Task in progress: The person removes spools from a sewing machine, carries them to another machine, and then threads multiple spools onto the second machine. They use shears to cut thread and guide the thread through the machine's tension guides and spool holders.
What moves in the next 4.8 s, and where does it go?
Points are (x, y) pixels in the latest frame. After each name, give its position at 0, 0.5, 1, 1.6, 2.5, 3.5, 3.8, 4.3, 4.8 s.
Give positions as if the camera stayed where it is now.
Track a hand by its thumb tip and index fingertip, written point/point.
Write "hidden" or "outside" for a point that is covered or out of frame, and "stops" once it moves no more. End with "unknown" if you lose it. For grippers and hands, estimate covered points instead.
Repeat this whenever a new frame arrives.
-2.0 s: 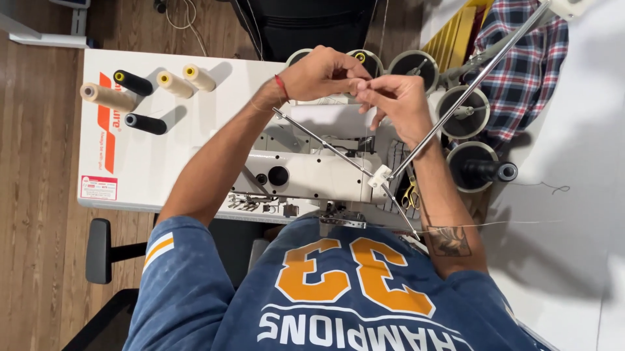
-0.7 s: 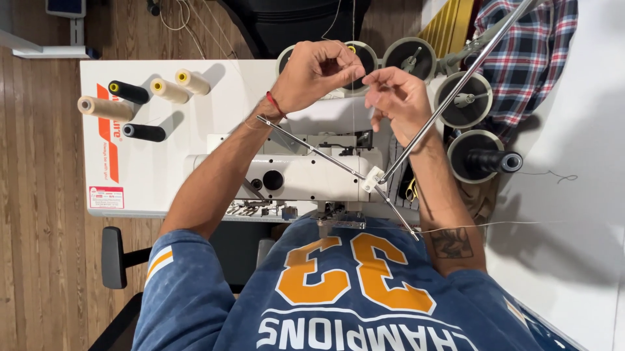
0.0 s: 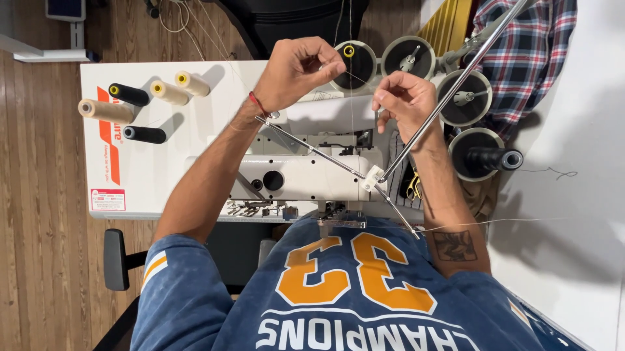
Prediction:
thin thread strand: (359, 79) (354, 77) (351, 73) (348, 71) (361, 67) (372, 69) (375, 62) (370, 52) (360, 53)
left hand: (345, 66)/(339, 70) (335, 58)/(326, 64) (326, 51)/(318, 58) (317, 46)/(310, 55) (334, 71)/(314, 78) (370, 67)/(370, 66) (374, 66)/(372, 68) (357, 63)/(357, 61) (355, 56)/(354, 50)
right hand: (375, 94)/(378, 96) (371, 96)/(373, 99) (375, 91)/(375, 93) (381, 90)/(379, 92) (389, 74)/(384, 81) (371, 73)/(386, 46) (376, 66)/(379, 55) (387, 49)/(384, 51) (368, 53)/(364, 59)

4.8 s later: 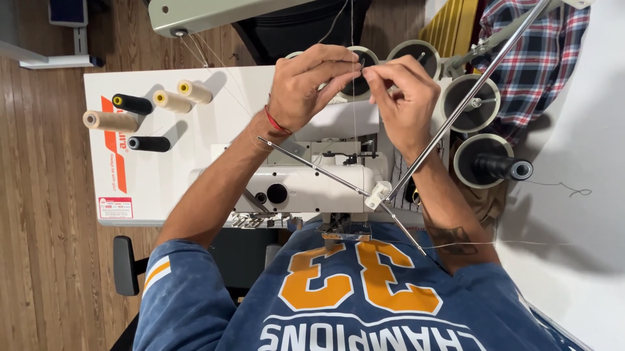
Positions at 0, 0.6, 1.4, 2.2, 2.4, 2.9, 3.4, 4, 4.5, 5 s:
thin thread strand: (362, 70) (365, 75) (355, 72) (358, 74) (355, 74) (354, 74) (366, 75) (366, 84) (371, 80) hidden
left hand: (357, 73)/(356, 67) (362, 75)/(357, 72) (359, 69)/(360, 73) (359, 72)/(349, 77) (351, 70)/(347, 74) (351, 70)/(351, 73) (354, 75)/(355, 72) (355, 80)/(359, 81) (358, 84)/(359, 80) (294, 106)/(308, 103)
right hand: (371, 70)/(367, 74) (372, 86)/(372, 82) (359, 76)/(366, 68) (366, 70)/(363, 70) (363, 74)/(360, 67) (359, 77)/(362, 70) (378, 73)/(378, 78) (384, 74)/(381, 78) (391, 74)/(389, 78) (393, 59)/(394, 61)

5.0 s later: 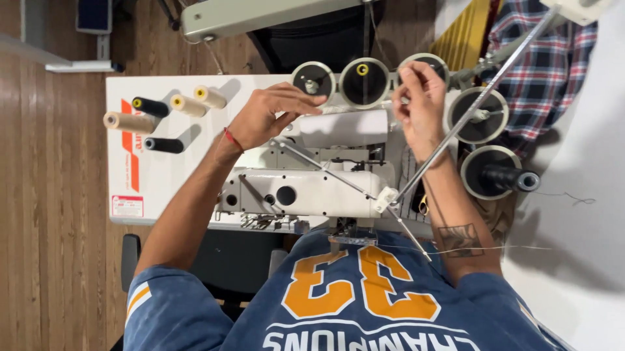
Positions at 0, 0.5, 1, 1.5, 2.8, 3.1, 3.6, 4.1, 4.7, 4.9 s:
black thread spool with yellow core: (150, 107) (150, 107) (150, 107) (160, 107) (269, 71) (262, 87) (266, 75) (285, 57) (301, 83) (306, 89)
thin thread strand: hidden hidden hidden hidden hidden (293, 100) (297, 92) (323, 99) (330, 104) (328, 104)
left hand: (305, 112)/(320, 109) (183, 117)/(183, 113) (176, 142)/(156, 130) (161, 112)/(153, 90) (257, 62)/(258, 54) (252, 73)/(244, 77) (270, 72)/(250, 69) (293, 63)/(272, 46) (283, 76)/(311, 67) (294, 76)/(315, 77)
right hand: (402, 71)/(403, 73) (402, 82)/(406, 83) (445, 105)/(447, 108) (436, 107)/(438, 112) (313, 143)/(308, 113) (300, 102)/(309, 95) (304, 92)/(305, 97) (330, 115)/(333, 122) (337, 117)/(342, 125) (326, 121)/(328, 126)

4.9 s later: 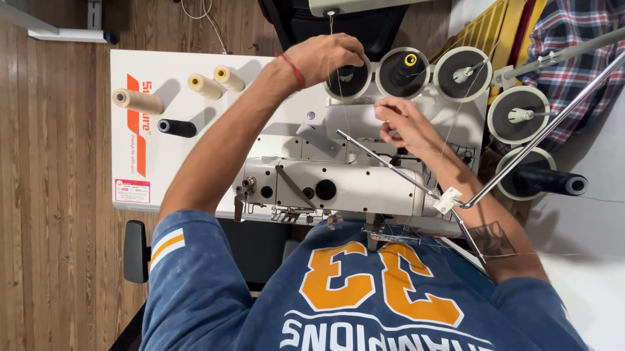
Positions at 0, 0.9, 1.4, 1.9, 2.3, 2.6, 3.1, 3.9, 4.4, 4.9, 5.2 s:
thin thread strand: (375, 94) (335, 70) (347, 99) (360, 98) (362, 101) (360, 101) (361, 102) (356, 91) (355, 86) (359, 86) (365, 82)
left hand: (338, 60)/(361, 64) (297, 64)/(315, 46) (349, 104)/(362, 63) (359, 102)/(358, 97) (358, 104)/(356, 98) (358, 104)/(351, 102) (353, 102)/(346, 104) (352, 96)/(348, 96) (344, 104)/(330, 88) (364, 104)/(368, 59) (349, 91)/(356, 82)
right hand: (373, 112)/(373, 117) (344, 86)/(340, 89) (346, 103)/(343, 99) (362, 99)/(362, 98) (360, 124)/(366, 86) (365, 105)/(363, 96) (375, 103)/(372, 105) (365, 90)/(365, 84) (374, 81)/(369, 83) (367, 81)/(363, 83) (379, 74)/(374, 74)

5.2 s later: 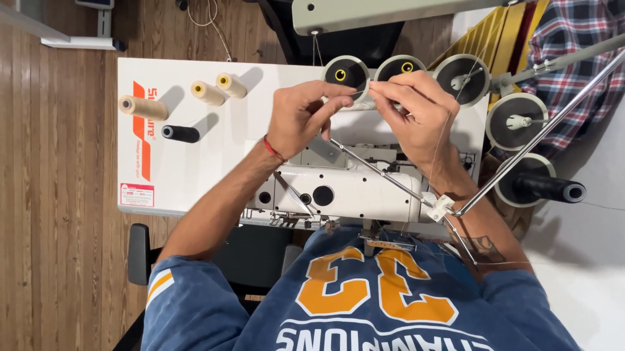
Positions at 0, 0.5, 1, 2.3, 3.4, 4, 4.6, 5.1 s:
thin thread strand: (361, 92) (356, 93) (356, 86) (351, 91) (348, 99) (350, 100) (351, 100) (358, 103)
left hand: (346, 100)/(353, 91) (340, 100)/(344, 93) (338, 106)/(340, 100) (342, 87)/(344, 91) (344, 102)/(344, 100) stops
right hand: (374, 84)/(369, 84) (370, 82)/(365, 83) (376, 72)/(373, 72) (356, 109)/(372, 91) (355, 96)/(351, 97) (355, 102)/(354, 96) (355, 99)/(354, 95) (363, 109)/(369, 109)

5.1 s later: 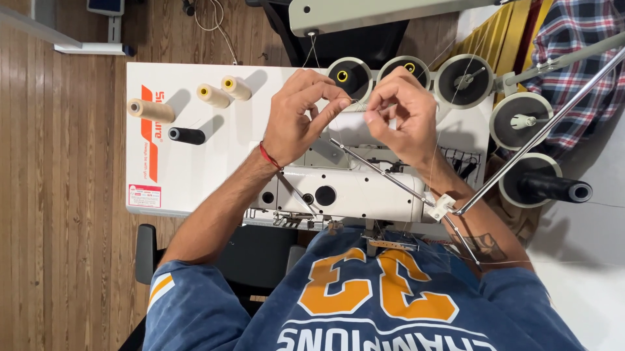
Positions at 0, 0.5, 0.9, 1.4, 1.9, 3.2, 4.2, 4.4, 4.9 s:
black mesh-back office chair: (255, 258) (255, 258) (255, 258) (255, 258) (255, 258) (255, 258) (227, 281) (228, 288) (225, 326)
left hand: (346, 99)/(347, 101) (349, 100)/(350, 103) (346, 102)/(347, 99) (344, 94)/(347, 95) (346, 98)/(346, 104) (265, 153)/(274, 150) (294, 291)/(281, 288) (291, 290)/(280, 292) (291, 336)/(281, 333)
right hand: (363, 109)/(369, 109) (352, 108)/(367, 92) (365, 101)/(360, 98) (390, 78)/(384, 84) (379, 83)/(376, 87) (370, 118)/(365, 108) (471, 206)/(470, 208) (481, 228)/(484, 230) (500, 279)/(501, 285)

